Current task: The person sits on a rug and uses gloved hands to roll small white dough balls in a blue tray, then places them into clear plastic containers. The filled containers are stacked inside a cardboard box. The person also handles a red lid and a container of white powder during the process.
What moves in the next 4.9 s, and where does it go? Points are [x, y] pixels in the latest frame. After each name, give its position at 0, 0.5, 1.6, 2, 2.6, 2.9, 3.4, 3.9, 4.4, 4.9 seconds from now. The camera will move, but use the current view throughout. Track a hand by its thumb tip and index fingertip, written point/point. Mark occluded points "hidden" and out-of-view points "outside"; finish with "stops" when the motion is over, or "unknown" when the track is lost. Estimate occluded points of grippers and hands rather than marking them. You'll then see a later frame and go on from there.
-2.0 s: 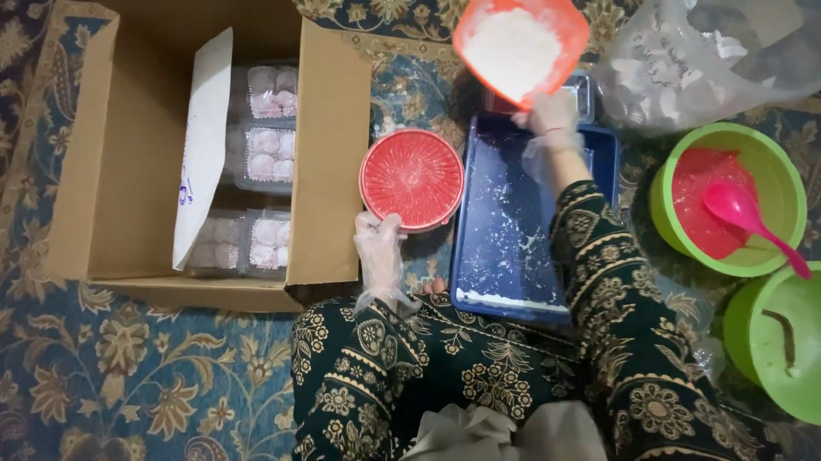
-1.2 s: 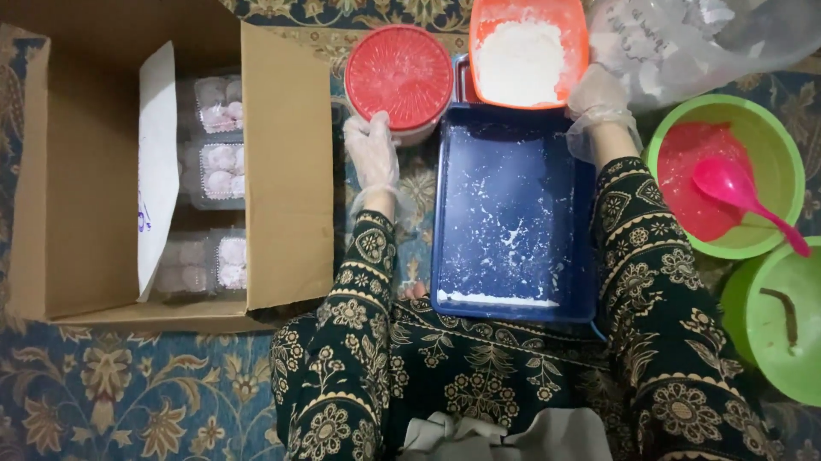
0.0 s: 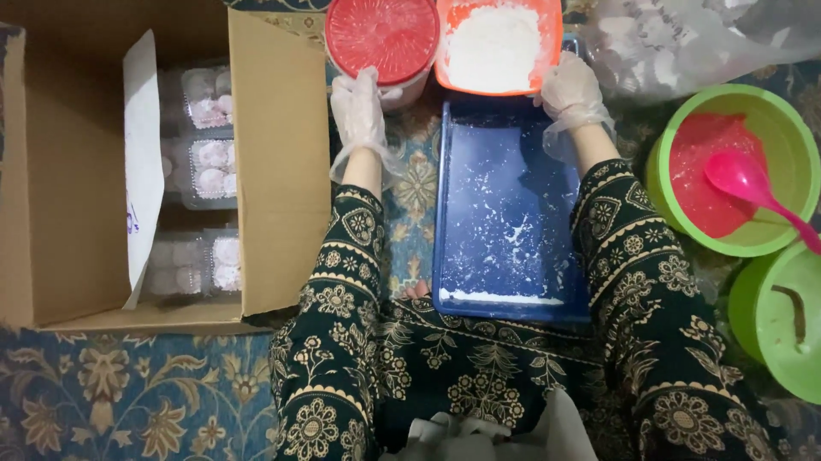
orange bowl of white powder: [498, 41] [501, 47] [497, 48] [496, 51] [569, 148] stops
blue plastic tray: [513, 211] [513, 211] [513, 211] [516, 212] [494, 217] [485, 211] [486, 210] [486, 210] [491, 228] [555, 177]
left hand: [370, 74]/[363, 87] [396, 101]/[389, 107] [436, 210]/[431, 197] [440, 217]/[434, 197] [427, 228]/[428, 213] [419, 231]/[418, 214] [409, 239]/[403, 224] [424, 253]/[422, 241] [426, 286]/[424, 262] [394, 256]/[401, 222]
right hand: [541, 66]/[541, 82] [540, 99]/[559, 81] [568, 61]/[558, 74] [564, 64]/[558, 70] [534, 168]/[534, 151] [519, 289]/[514, 270] [590, 308]/[615, 269] [608, 305]/[633, 276] [581, 300]/[603, 268] [610, 293]/[637, 291]

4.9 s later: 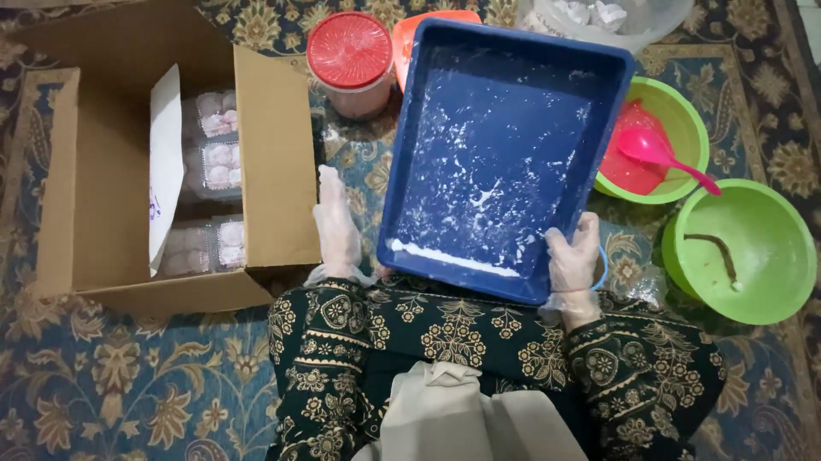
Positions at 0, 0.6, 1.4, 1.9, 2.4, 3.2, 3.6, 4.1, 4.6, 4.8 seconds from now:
blue plastic tray: [503, 160] [507, 154] [507, 139] [494, 151] [469, 172] [478, 167] [474, 166] [457, 177] [441, 187] [441, 193]
left hand: [361, 181]/[368, 170] [371, 177]/[397, 207] [387, 175]/[396, 186] [384, 178]/[393, 198] [275, 186]/[235, 176] [264, 197]/[257, 203] [264, 200]/[258, 206] [259, 184]/[254, 186] stops
right hand: [545, 229]/[563, 221] [553, 226]/[570, 220] [544, 215]/[564, 207] [538, 216]/[555, 205] [519, 221]/[535, 205] [525, 224]/[540, 207] [520, 222]/[536, 206] [513, 217]/[524, 203] [497, 223]/[505, 209] [498, 222]/[506, 211]

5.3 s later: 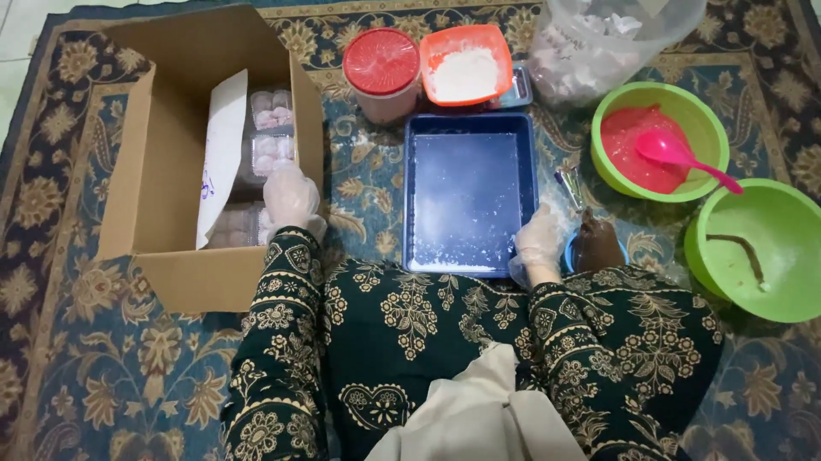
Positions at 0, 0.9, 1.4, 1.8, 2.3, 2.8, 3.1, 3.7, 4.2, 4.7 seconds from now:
plastic jar with red lid: [382, 73] [382, 73] [382, 73] [382, 73] [377, 48] [392, 32] stops
open cardboard box of filled containers: [218, 158] [260, 164] [267, 151] [269, 153] [267, 152] [267, 149] [293, 152] [312, 159] [316, 151] [316, 151]
left hand: [300, 183]/[296, 184] [346, 191]/[338, 186] [351, 171]/[348, 173] [349, 161]/[348, 167] [350, 152]/[344, 153] [352, 164]/[357, 171] [383, 172]/[388, 180] [333, 182]/[305, 149] [437, 190]/[421, 171] [473, 211]/[470, 214]
right hand: [531, 229]/[538, 214] [529, 225]/[540, 205] [497, 193]/[515, 167] [402, 103]/[413, 93] [375, 62]/[389, 68] [393, 74]/[402, 73] [394, 112]/[396, 100] [373, 129]/[394, 105] [441, 148]/[442, 144] [464, 204]/[466, 191]

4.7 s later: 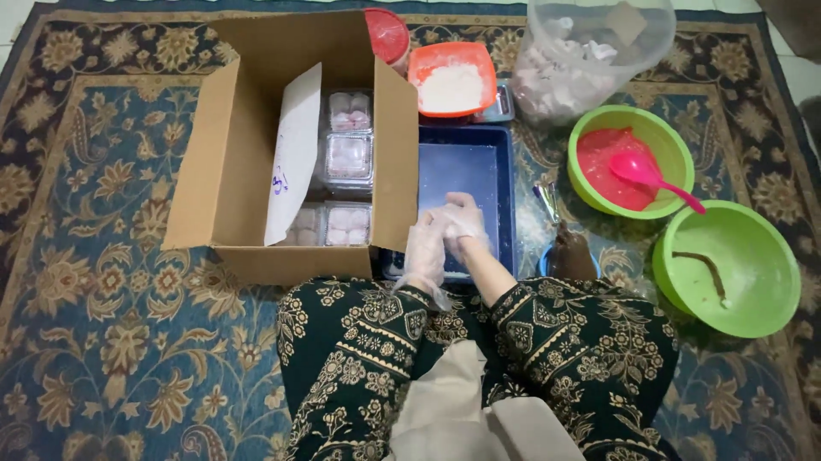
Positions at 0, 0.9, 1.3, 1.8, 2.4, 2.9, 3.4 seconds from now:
clear plastic gloves: hidden [474, 228] [505, 233] [498, 264] [452, 264] [474, 248] [438, 210]
left hand: [454, 215]/[451, 219] [488, 201]/[483, 204] [483, 243]/[482, 240] [498, 281]/[480, 237] [456, 266]/[442, 264] [456, 248]/[452, 243] [427, 220]/[436, 203]
right hand: [446, 211]/[450, 198] [480, 238]/[490, 246] [525, 215]/[529, 213] [521, 254]/[525, 249] [571, 266]/[568, 257] [580, 297]/[578, 283] [614, 324]/[623, 306]

